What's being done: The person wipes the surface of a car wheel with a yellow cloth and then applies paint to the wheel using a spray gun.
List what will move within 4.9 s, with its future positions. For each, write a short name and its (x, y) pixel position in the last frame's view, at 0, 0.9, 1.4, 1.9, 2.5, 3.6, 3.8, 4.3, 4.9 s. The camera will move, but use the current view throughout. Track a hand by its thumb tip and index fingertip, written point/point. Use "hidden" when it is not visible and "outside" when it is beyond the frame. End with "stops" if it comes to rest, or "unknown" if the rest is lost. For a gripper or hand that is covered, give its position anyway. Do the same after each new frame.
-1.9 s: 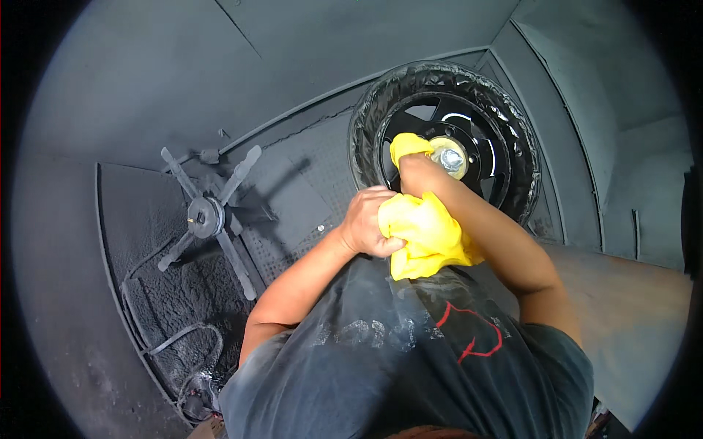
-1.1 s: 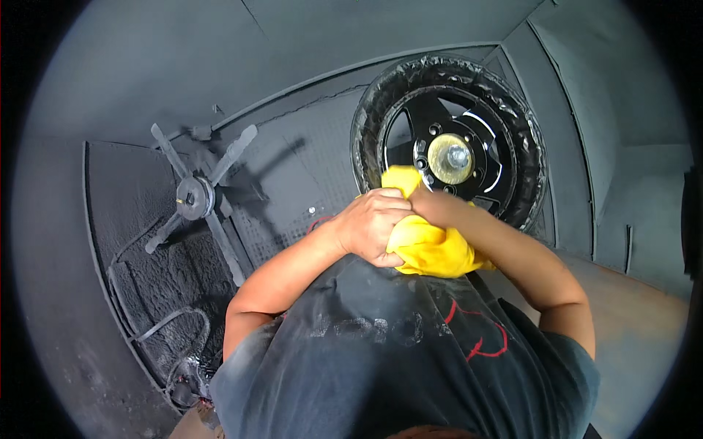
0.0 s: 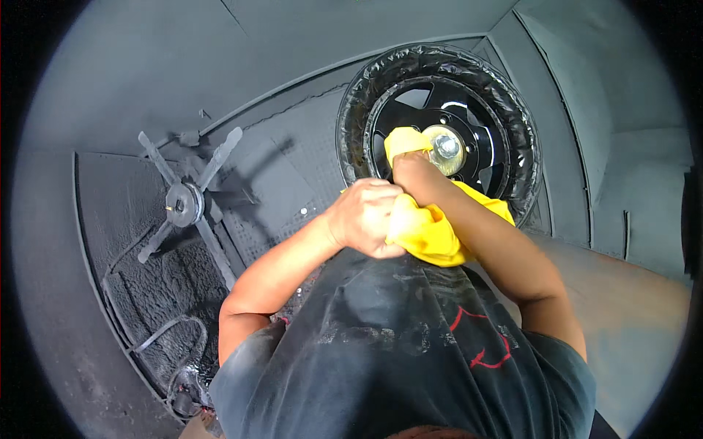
yellow cloth: (428, 228) (417, 266) (425, 266) (426, 275) (438, 289) (427, 276) (436, 297) (431, 266) (417, 279)
left hand: (411, 244)/(418, 223) (395, 279)/(405, 259) (407, 297)/(418, 274) (405, 297)/(428, 285) (416, 318)/(434, 300) (407, 302)/(424, 285) (414, 320)/(436, 307) (409, 300)/(425, 291) (383, 271)/(389, 255)
right hand: (398, 184)/(400, 179) (383, 233)/(382, 222) (399, 218)/(401, 215) (409, 222)/(412, 217) (414, 237)/(412, 229) (394, 231)/(395, 213) (413, 260)/(415, 251) (413, 201)/(416, 201) (417, 259)/(416, 246)

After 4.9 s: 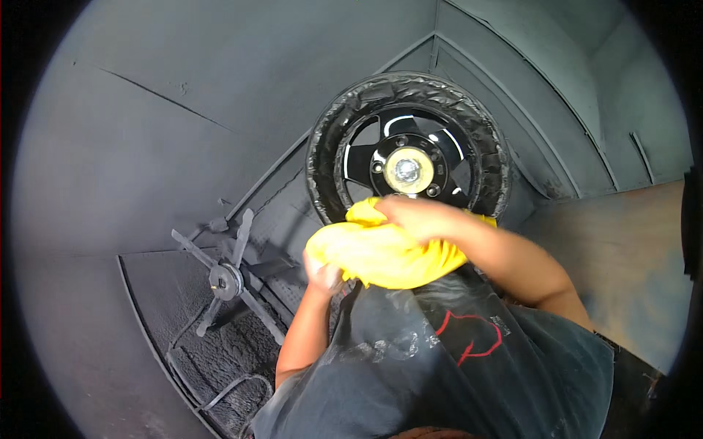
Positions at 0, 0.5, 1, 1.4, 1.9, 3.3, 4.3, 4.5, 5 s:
yellow cloth: (384, 250) (448, 295) (474, 348) (534, 363) (632, 310) hidden (634, 290) stops
spray gun with metal cup: hidden hidden hidden hidden hidden (249, 437) (429, 316) (504, 250) (530, 198)
left hand: (341, 249)/(345, 237) (442, 329)/(439, 289) (431, 357)/(430, 334) (387, 388)/(384, 382) (432, 379)/(426, 371) outside (415, 384)/(405, 378) (481, 337)/(469, 323) (484, 358)/(495, 340)
right hand: (377, 233)/(379, 225) (472, 313)/(464, 287) (476, 338)/(468, 327) (542, 337)/(536, 335) (636, 296)/(633, 302) (462, 388)/(461, 379) (416, 348)/(422, 322) (486, 270)/(492, 245) (527, 231)/(515, 224)

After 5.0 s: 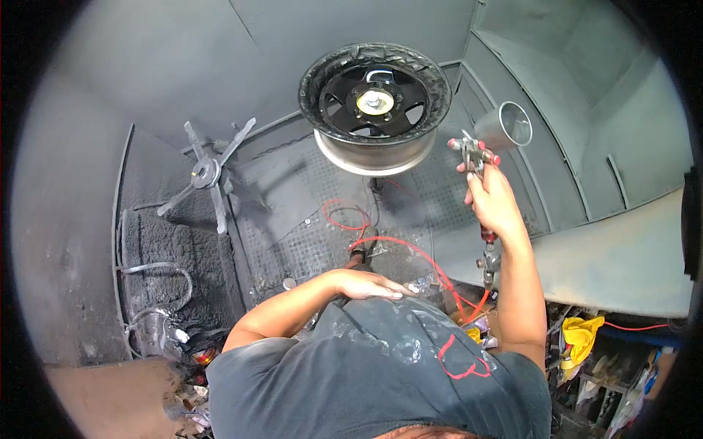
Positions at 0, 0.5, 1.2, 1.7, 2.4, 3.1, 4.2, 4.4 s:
black car wheel: (375, 106) (377, 107) (385, 125) (383, 123) (378, 117) (385, 119) stops
spray gun with metal cup: (483, 148) (388, 100) (432, 54) (459, 87) (413, 117) (440, 82) (417, 68) (395, 100)
left hand: (397, 302)/(415, 296) (337, 126)/(341, 124) (313, 63)/(307, 69) (301, 117)/(305, 117) (370, 165)/(382, 144) (318, 149)/(312, 128) (329, 84)/(330, 71) (331, 99)/(331, 89)
right hand: (473, 175)/(464, 169) (384, 127)/(376, 127) (433, 72)/(425, 63) (466, 104)/(457, 96) (426, 135)/(412, 128) (440, 105)/(431, 97) (414, 91)/(410, 84) (397, 120)/(388, 109)

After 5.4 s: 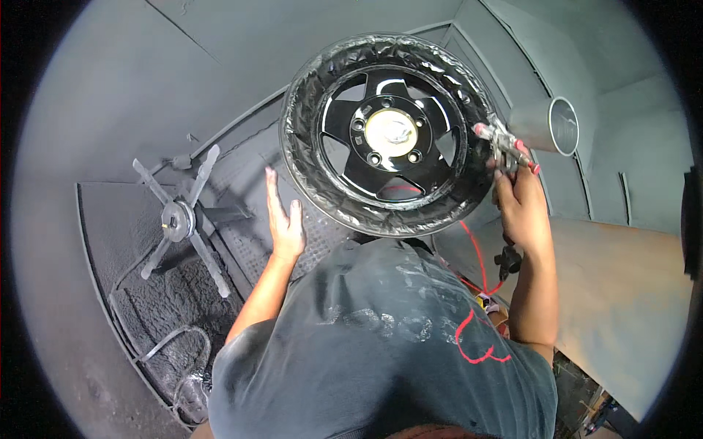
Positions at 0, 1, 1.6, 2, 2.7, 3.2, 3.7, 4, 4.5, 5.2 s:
spray gun with metal cup: (516, 140) (568, 239) (562, 209) (528, 204) (528, 195) (534, 206) (544, 204) (528, 207) (518, 217) (513, 245)
left hand: (308, 204)/(293, 179) (388, 221)/(391, 220) (370, 221)/(374, 222) (331, 201)/(334, 203) (334, 201)/(346, 210) (311, 190)/(327, 183) (322, 186)/(333, 188) (294, 173)/(306, 167) (327, 197)/(331, 192) (366, 225)/(369, 222)
right hand: (499, 175)/(496, 164) (547, 265)/(542, 259) (543, 235)/(550, 208) (512, 244)/(512, 222) (515, 231)/(517, 208) (517, 234)/(520, 219) (525, 231)/(533, 207) (511, 241)/(515, 218) (504, 249)/(505, 230) (502, 275)/(506, 257)

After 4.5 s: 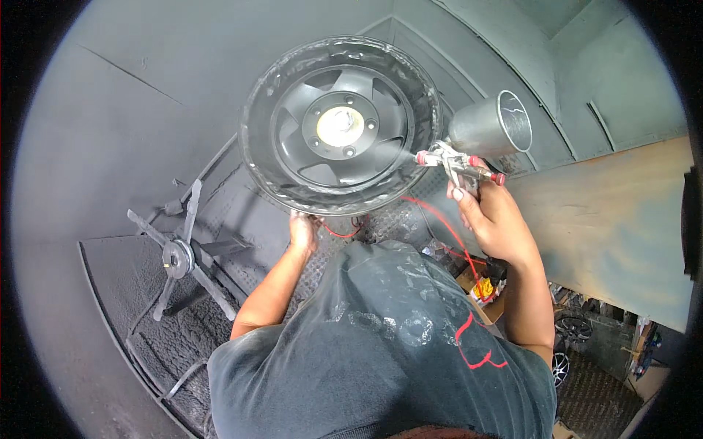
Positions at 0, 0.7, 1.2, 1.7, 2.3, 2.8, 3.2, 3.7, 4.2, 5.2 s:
black car wheel: (341, 126) (342, 127) (344, 126) (340, 124) (352, 126) stops
spray gun with metal cup: (466, 154) (471, 183) (502, 132) (484, 160) (440, 186) (452, 138) (426, 111) (425, 146) (455, 132) (408, 174)
left hand: (305, 202)/(308, 197) (346, 219)/(349, 216) (283, 197)/(292, 195) (364, 219)/(368, 224) (368, 215)/(374, 215) (343, 217)/(345, 217) (285, 173)/(294, 175) (367, 237)/(375, 234) (356, 247)/(356, 247) (334, 226)/(336, 224)
right hand: (461, 188)/(459, 172) (470, 216)/(470, 198) (493, 168)/(493, 146) (480, 196)/(480, 174) (447, 224)/(443, 203) (450, 188)/(441, 174) (426, 148)/(422, 130) (431, 183)/(423, 154) (457, 167)/(450, 140) (415, 208)/(409, 190)

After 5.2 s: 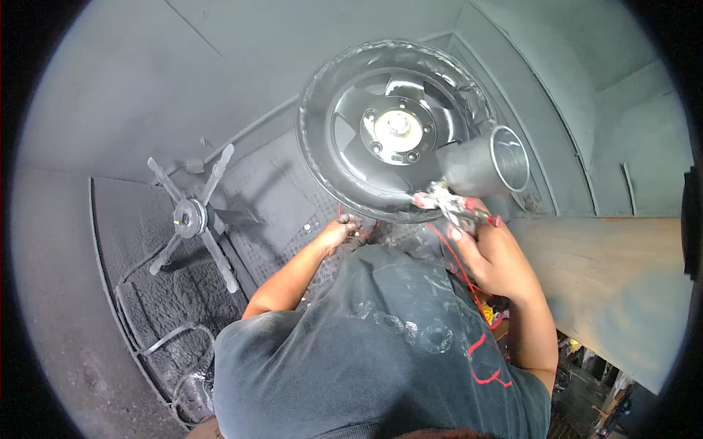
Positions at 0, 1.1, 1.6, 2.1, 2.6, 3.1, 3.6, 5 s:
spray gun with metal cup: (461, 195) (511, 191) (441, 178) (478, 129) (517, 210) (543, 164) (550, 167) (494, 170)
left hand: (358, 224)/(360, 222) (395, 224)/(399, 231) (393, 219)/(399, 224) (391, 222)/(398, 226) (385, 224)/(390, 227) (298, 150)/(305, 148) (317, 173)/(327, 174) (366, 225)/(375, 224)
right hand: (461, 229)/(458, 211) (504, 225)/(506, 208) (441, 215)/(441, 194) (466, 165)/(466, 141) (508, 247)/(508, 229) (537, 198)/(537, 185) (540, 198)/(542, 178) (488, 208)/(488, 179)

